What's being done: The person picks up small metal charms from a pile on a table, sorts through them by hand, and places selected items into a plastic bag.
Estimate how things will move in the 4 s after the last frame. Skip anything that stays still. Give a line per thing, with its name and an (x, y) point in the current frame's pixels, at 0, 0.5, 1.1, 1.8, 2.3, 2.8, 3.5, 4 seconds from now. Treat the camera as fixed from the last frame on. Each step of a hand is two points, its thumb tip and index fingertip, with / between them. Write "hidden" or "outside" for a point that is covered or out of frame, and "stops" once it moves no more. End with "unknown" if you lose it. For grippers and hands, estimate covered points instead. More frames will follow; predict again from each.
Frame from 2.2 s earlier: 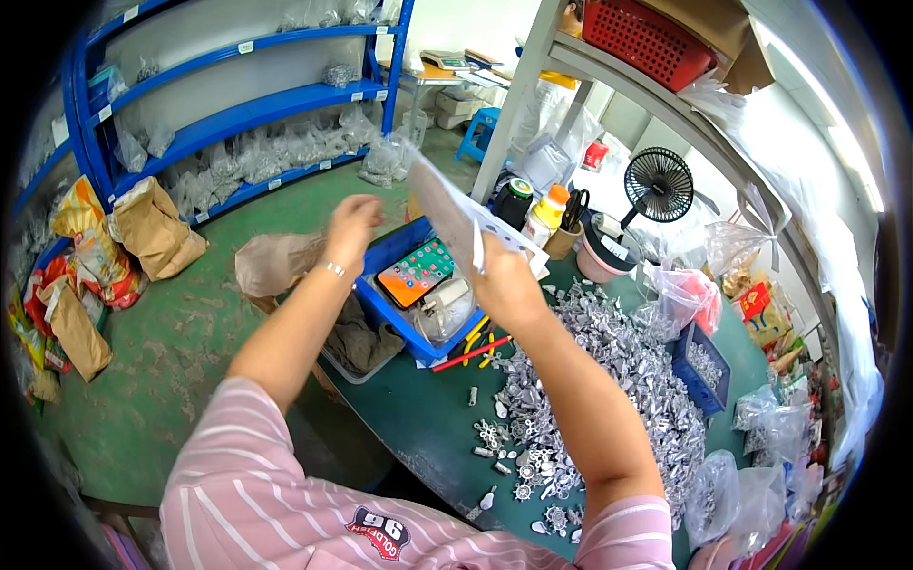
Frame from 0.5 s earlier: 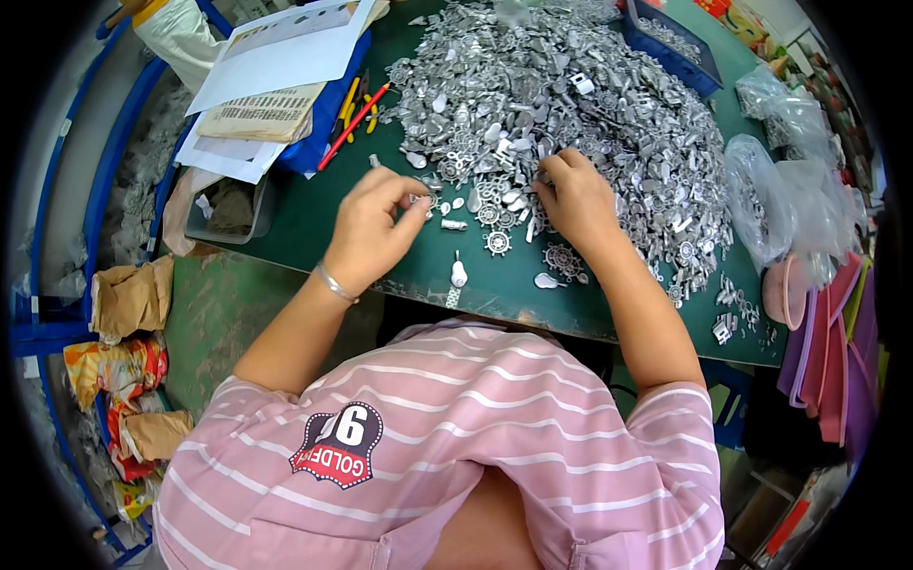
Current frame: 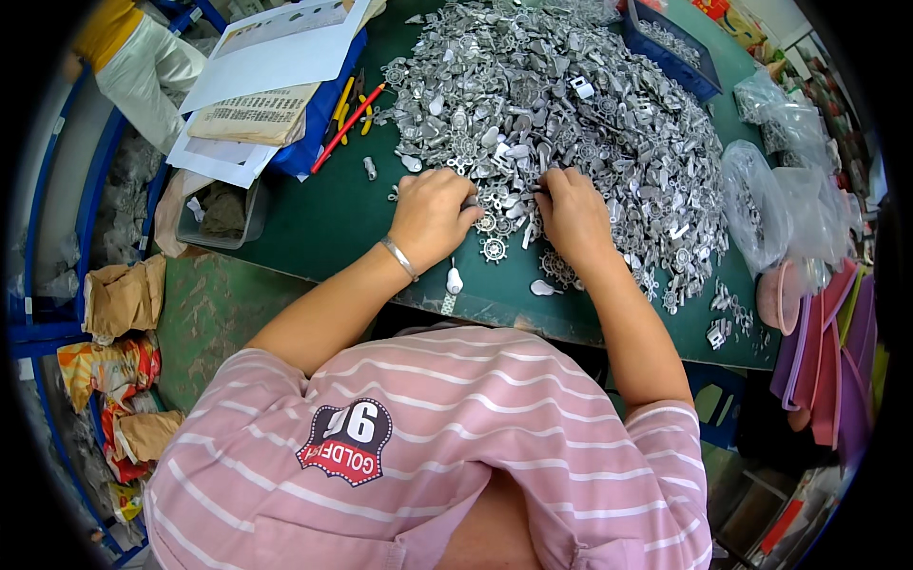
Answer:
handful of metal charms: hidden (459, 181) (507, 195) (476, 190) (448, 187) (429, 180) (401, 171) (388, 169)
left hand: (478, 211)/(468, 196) (482, 188)/(479, 183) (510, 200)/(510, 184) (514, 221)/(504, 206) (470, 170)/(470, 168) (496, 205)/(491, 198) (391, 143)/(401, 150) (416, 174)/(413, 167)
right hand: (542, 196)/(552, 186) (585, 175)/(584, 168) (543, 168)/(546, 146) (643, 186)/(629, 181) (547, 214)/(547, 196) (563, 209)/(566, 204) (564, 199)/(566, 197) (470, 216)/(470, 209)

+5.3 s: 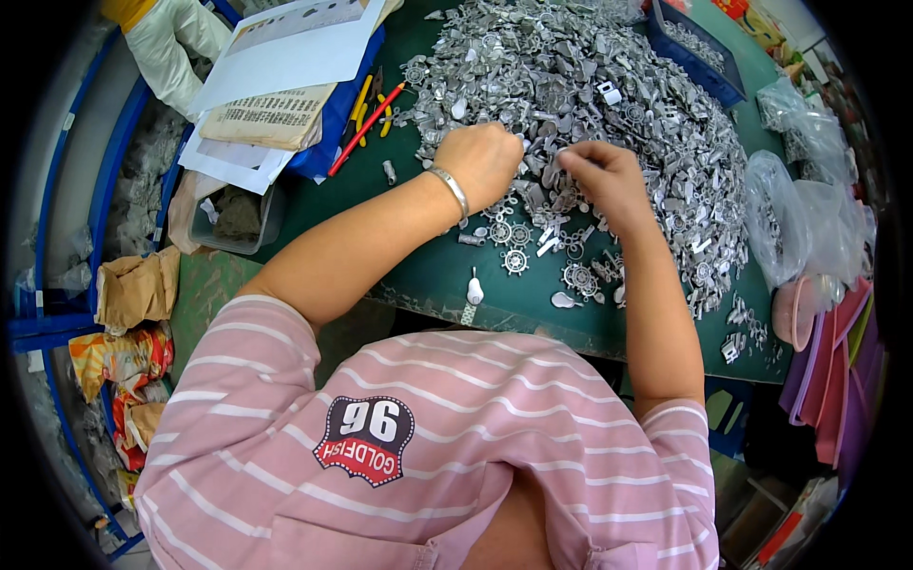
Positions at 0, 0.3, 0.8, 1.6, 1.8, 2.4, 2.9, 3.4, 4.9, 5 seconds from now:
handful of metal charms: hidden (475, 152) (420, 106) (391, 133) (412, 119) (428, 140) (380, 157) hidden hidden (560, 284)
small handful of metal charms: hidden hidden (583, 150) (621, 145) (573, 140) (569, 140) (592, 152) hidden (621, 279) (632, 287)
left hand: (506, 162)/(501, 160) (492, 153)/(495, 159) (452, 107)/(442, 113) (401, 108)/(410, 98) (445, 122)/(437, 123) (452, 141)/(441, 139) (375, 136)/(391, 125) (422, 177)/(432, 167) (555, 304)/(558, 289) (560, 298)/(559, 284)
right hand: (563, 158)/(566, 160) (533, 141)/(537, 146) (575, 122)/(570, 123) (629, 115)/(619, 105) (545, 146)/(548, 138) (544, 138)/(548, 137) (589, 129)/(576, 123) (570, 118)/(572, 104) (604, 280)/(604, 272) (615, 295)/(615, 282)

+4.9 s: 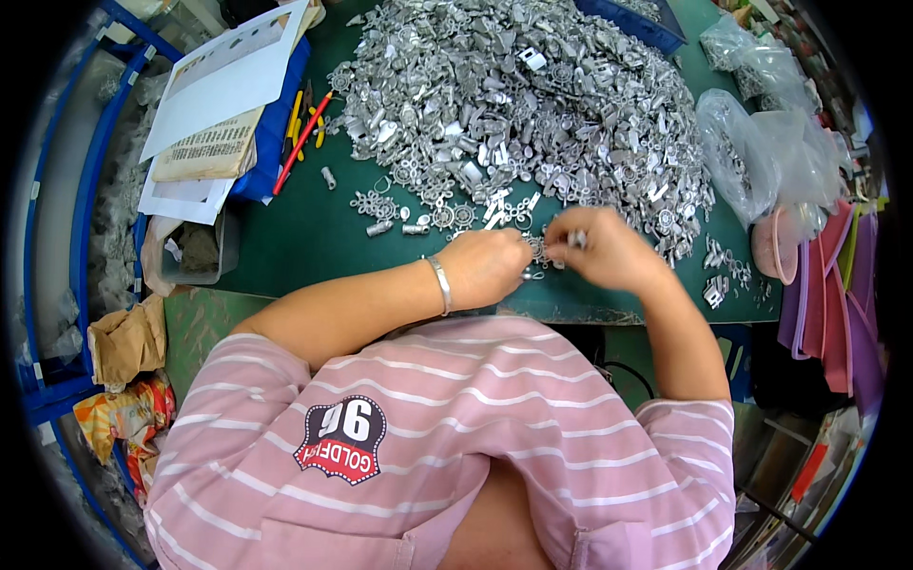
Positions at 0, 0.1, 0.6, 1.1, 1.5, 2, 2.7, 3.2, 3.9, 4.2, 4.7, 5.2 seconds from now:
handful of metal charms: hidden (513, 256) (480, 224) (481, 172) (482, 155) (495, 134) (506, 105) (500, 105) (481, 97) (468, 88) stops
left hand: (514, 278)/(514, 262) (516, 270)/(513, 256) (490, 192)/(512, 187) (487, 134)/(514, 129) (482, 123)/(509, 120) (480, 107)/(499, 98) (491, 78)/(512, 67) (482, 75)/(503, 65) (460, 67)/(480, 55) (444, 60)/(462, 47) stops
right hand: (558, 244)/(557, 236) (573, 257)/(572, 244) (584, 254)/(589, 246) (466, 164)/(472, 145) (490, 139)/(493, 114) unknown

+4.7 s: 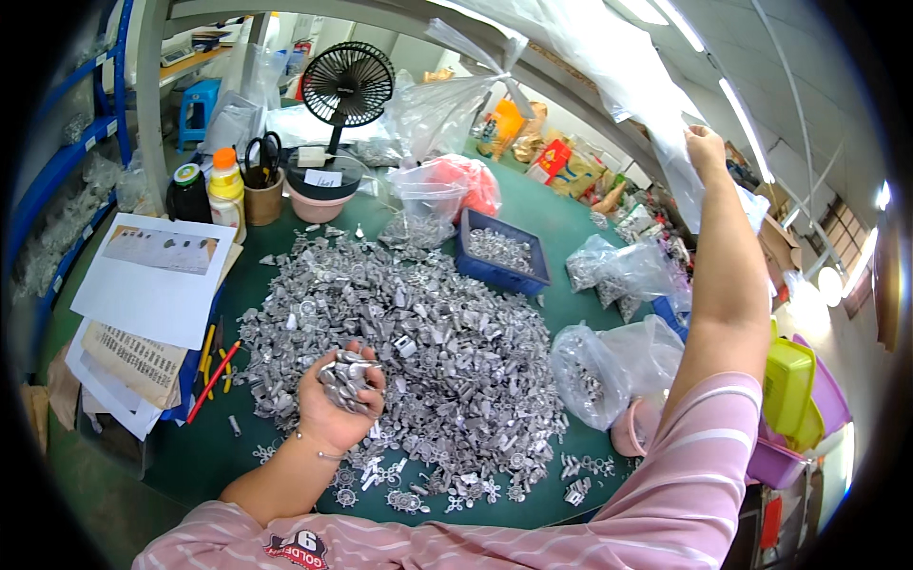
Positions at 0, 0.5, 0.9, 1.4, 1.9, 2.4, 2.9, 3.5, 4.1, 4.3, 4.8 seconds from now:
stack of plastic bags: (599, 50) (599, 50) (581, 28) (570, 9) (618, 19) (684, 42) (556, 11) (555, 16) (596, 42) stops
right hand: (683, 131)/(689, 132) (705, 116)/(705, 75) (634, 58)/(645, 52) (600, 12)/outside (688, 24)/(686, 28) (748, 85)/(748, 90) (595, 29)/(618, 16) (610, 20)/(610, 7) (688, 103)/(694, 101) (691, 79)/(699, 86) (667, 105)/(664, 86)

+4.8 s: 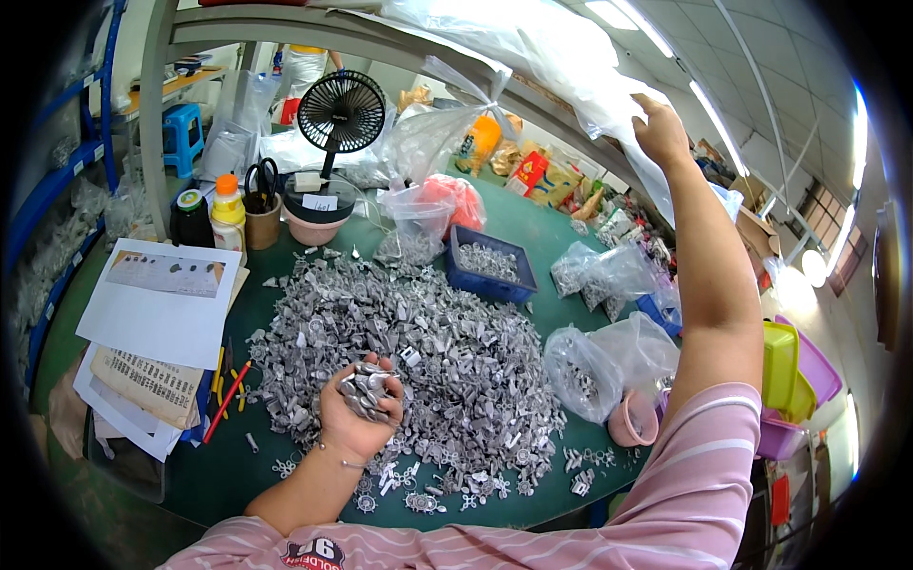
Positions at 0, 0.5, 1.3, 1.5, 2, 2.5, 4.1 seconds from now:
right hand: (633, 115)/(630, 97) (639, 83)/(635, 92) (667, 121)/(664, 121) (644, 95)/(639, 95) (635, 108)/(631, 103) (633, 124)/(635, 122) (641, 110)/(639, 110)

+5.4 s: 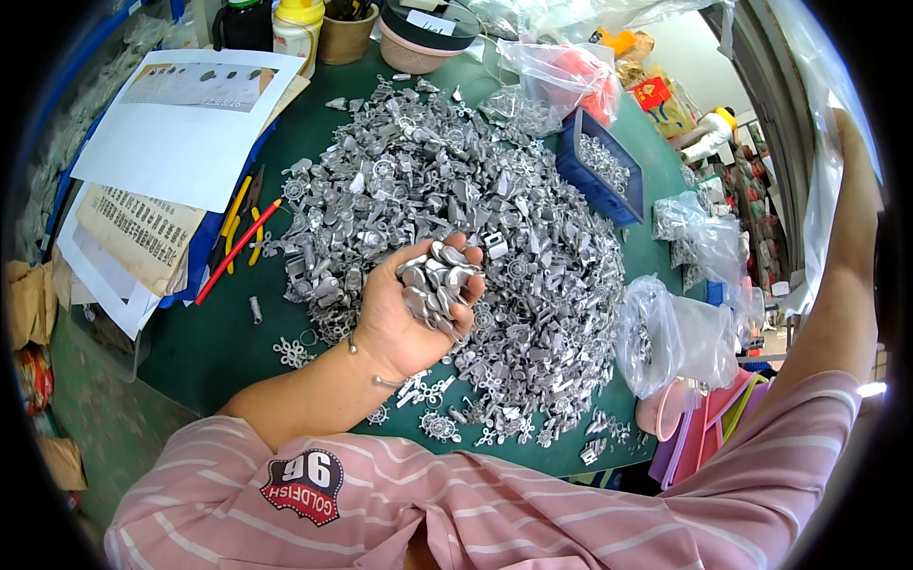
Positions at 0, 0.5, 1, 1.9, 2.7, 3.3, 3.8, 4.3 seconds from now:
handful of metal charms: (437, 286) (438, 290) (434, 287) (437, 291) (441, 292) (436, 281) (338, 323) (334, 374)
clear plastic bag: hidden hidden hidden hidden hidden (840, 293) (506, 308) (488, 314)
left hand: (426, 243)/(453, 237) (427, 249)/(454, 241) (426, 248)/(452, 239) (427, 248)/(453, 243) (431, 250)/(457, 245) (433, 245)/(460, 237) (330, 282)/(356, 276) (331, 335)/(354, 334)
right hand: (825, 106)/(820, 107) (826, 106)/(820, 106) (837, 118)/(838, 124) unknown

